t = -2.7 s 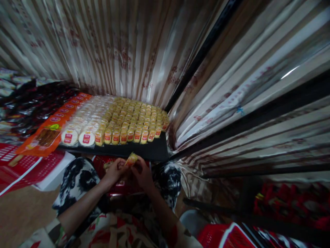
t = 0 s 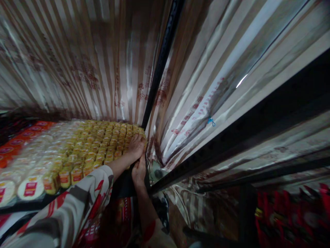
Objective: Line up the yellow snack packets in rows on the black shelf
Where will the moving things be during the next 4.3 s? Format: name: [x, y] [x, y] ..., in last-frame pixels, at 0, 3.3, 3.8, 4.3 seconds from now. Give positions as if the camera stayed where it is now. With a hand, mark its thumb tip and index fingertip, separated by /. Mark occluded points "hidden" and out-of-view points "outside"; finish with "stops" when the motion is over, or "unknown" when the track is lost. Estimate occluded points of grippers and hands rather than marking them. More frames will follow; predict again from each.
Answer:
yellow snack packet with red label: [143, 141] [139, 152] stops
yellow snack packet with red label: hidden [90, 224] [99, 207] [110, 202]
left hand: [143, 145]/[144, 142] [83, 229]/[86, 212] [90, 212]/[86, 208] [102, 208]/[105, 189]

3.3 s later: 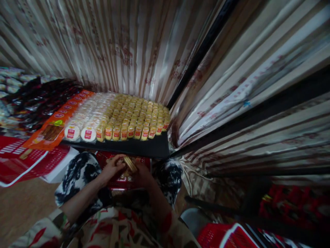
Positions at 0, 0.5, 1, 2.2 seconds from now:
yellow snack packet with red label: [130, 164] [136, 155] [144, 154] [168, 129]
left hand: [127, 165]/[126, 157] [133, 155]/[127, 154] [141, 155]/[140, 146] [169, 130]/[171, 125]

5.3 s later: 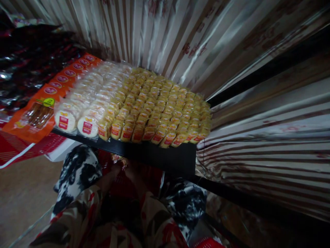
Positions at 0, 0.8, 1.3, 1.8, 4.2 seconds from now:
yellow snack packet with red label: hidden hidden [133, 173] [177, 171] [202, 144]
right hand: [124, 166]/[122, 161] [132, 168]/[129, 164] [141, 177]/[139, 168] [179, 193]/[184, 177] [188, 157]/[193, 145]

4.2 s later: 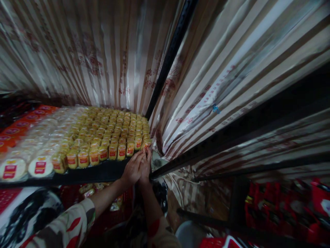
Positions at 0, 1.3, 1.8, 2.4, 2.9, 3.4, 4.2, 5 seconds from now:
yellow snack packet with red label: hidden hidden hidden [91, 204] [102, 192] [118, 178] [138, 149] [138, 147]
right hand: [141, 159]/[142, 148] [95, 213]/[90, 211] unknown

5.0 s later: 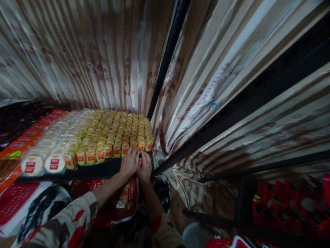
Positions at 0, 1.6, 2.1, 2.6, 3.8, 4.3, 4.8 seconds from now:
yellow snack packet with red label: hidden hidden hidden [106, 194] [117, 179] [124, 173] [133, 158]

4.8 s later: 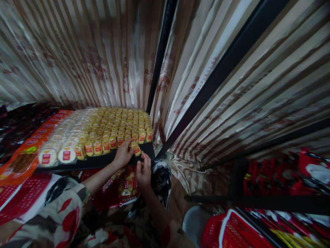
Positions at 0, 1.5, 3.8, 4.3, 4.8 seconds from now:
yellow snack packet with red label: [136, 148] [150, 137] [148, 139] stops
yellow snack packet with red label: hidden hidden [111, 178] [114, 174] [122, 169]
right hand: [140, 162]/[142, 152] [142, 148]/[142, 142] unknown

